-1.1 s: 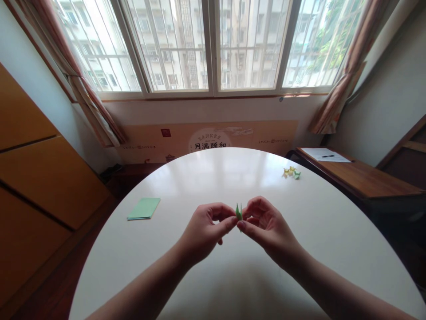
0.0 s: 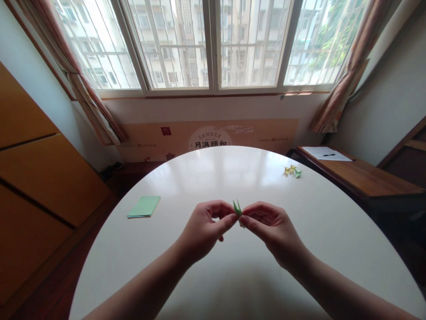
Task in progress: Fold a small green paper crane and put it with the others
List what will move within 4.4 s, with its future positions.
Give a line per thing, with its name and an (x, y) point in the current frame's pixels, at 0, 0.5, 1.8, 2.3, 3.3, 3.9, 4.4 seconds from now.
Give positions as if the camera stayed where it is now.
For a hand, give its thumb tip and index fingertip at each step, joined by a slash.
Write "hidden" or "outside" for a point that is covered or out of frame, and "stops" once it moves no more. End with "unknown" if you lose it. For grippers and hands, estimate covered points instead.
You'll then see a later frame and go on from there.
green folded paper crane: (238, 212) (239, 212) (240, 218) (236, 224) (235, 231) (236, 227) (238, 225)
left hand: (241, 217)/(239, 219) (242, 217)/(240, 219) (240, 220)/(239, 226) (234, 218)/(237, 217) (228, 219)/(231, 225) (228, 213)/(231, 222) (234, 217)/(235, 223)
right hand: (239, 224)/(240, 217) (240, 222)/(241, 209) (238, 218)/(238, 224) (235, 226)/(234, 229) (233, 230)/(232, 235) (234, 229)/(231, 228) (235, 228)/(233, 227)

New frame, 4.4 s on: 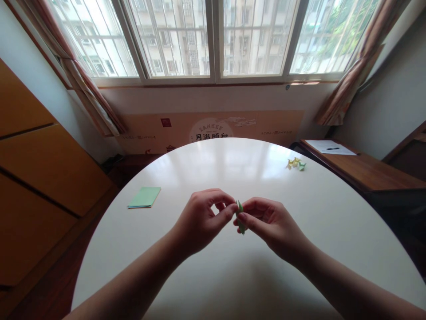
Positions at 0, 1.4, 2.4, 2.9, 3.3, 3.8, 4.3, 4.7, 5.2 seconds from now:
green folded paper crane: (240, 216) (241, 215) (240, 216) (244, 210) (244, 209) (242, 209) (241, 208) stops
right hand: (237, 219)/(235, 218) (236, 220)/(238, 221) (234, 219)/(236, 222) (242, 206)/(241, 212) stops

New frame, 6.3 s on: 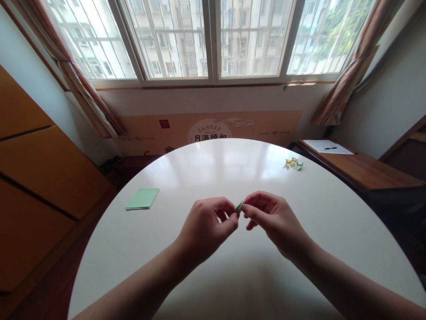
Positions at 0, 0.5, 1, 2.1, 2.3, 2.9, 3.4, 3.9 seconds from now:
left hand: (235, 216)/(238, 221) (236, 214)/(238, 219) (240, 215)/(240, 221) (238, 215)/(240, 222) (238, 216)/(240, 222) (243, 220)/(240, 227) (241, 215)/(235, 221) (238, 207)/(233, 214)
right hand: (240, 208)/(242, 210) (239, 213)/(246, 203) (240, 209)/(242, 199) (240, 209)/(241, 209) (241, 206)/(241, 209) (244, 202)/(245, 210) (242, 203)/(238, 203) (235, 210)/(235, 216)

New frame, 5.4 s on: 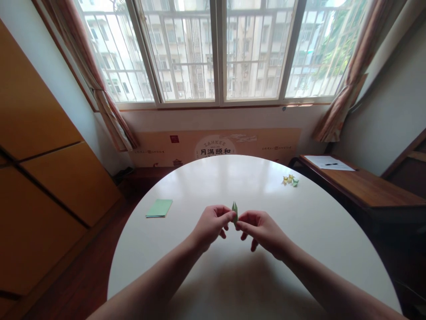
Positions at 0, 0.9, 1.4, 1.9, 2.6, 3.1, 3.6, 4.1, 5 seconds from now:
right hand: (235, 223)/(236, 227) (238, 223)/(237, 220) (240, 221)/(236, 219) (240, 219)/(237, 217) (243, 217)/(240, 213) (241, 219)/(237, 213) (240, 222)/(236, 214) (242, 217)/(239, 215) (244, 222)/(241, 219)

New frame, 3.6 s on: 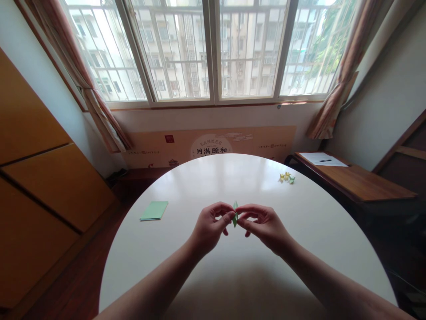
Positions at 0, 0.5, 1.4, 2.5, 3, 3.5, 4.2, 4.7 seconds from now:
green folded paper crane: (235, 214) (239, 218) (237, 218) (240, 215) (239, 216) (238, 217) (238, 222) (237, 227)
left hand: (237, 213)/(235, 215) (238, 216)/(237, 217) (235, 219)/(237, 222) (240, 214)/(240, 215) (241, 214)/(242, 216) (241, 215)/(242, 218) (240, 221)/(235, 226) (238, 225)/(233, 232)
right hand: (237, 222)/(234, 214) (239, 217)/(236, 214) (241, 222)/(238, 219) (240, 220)/(240, 216) (239, 221)/(240, 215) (239, 221)/(239, 213) (240, 222)/(240, 222) (240, 230)/(239, 226)

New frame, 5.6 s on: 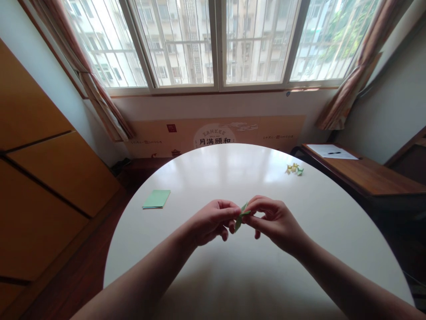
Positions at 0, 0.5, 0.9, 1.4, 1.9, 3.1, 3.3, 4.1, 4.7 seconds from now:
green folded paper crane: (241, 216) (243, 214) (243, 213) (242, 209) stops
left hand: (244, 210)/(238, 218) (247, 211)/(241, 221) (247, 211)/(243, 212) (241, 210)/(242, 208) (243, 206)/(243, 207) (244, 207)/(233, 208) (244, 205)/(244, 207) (244, 206)/(244, 215) (242, 206)/(243, 214)
right hand: (243, 220)/(241, 218) (243, 219)/(246, 219) (242, 216)/(248, 217) (243, 212)/(243, 209) (242, 211)/(242, 207) (243, 213)/(244, 218) (244, 214)/(244, 217) (244, 206)/(243, 214) (242, 209)/(242, 214)

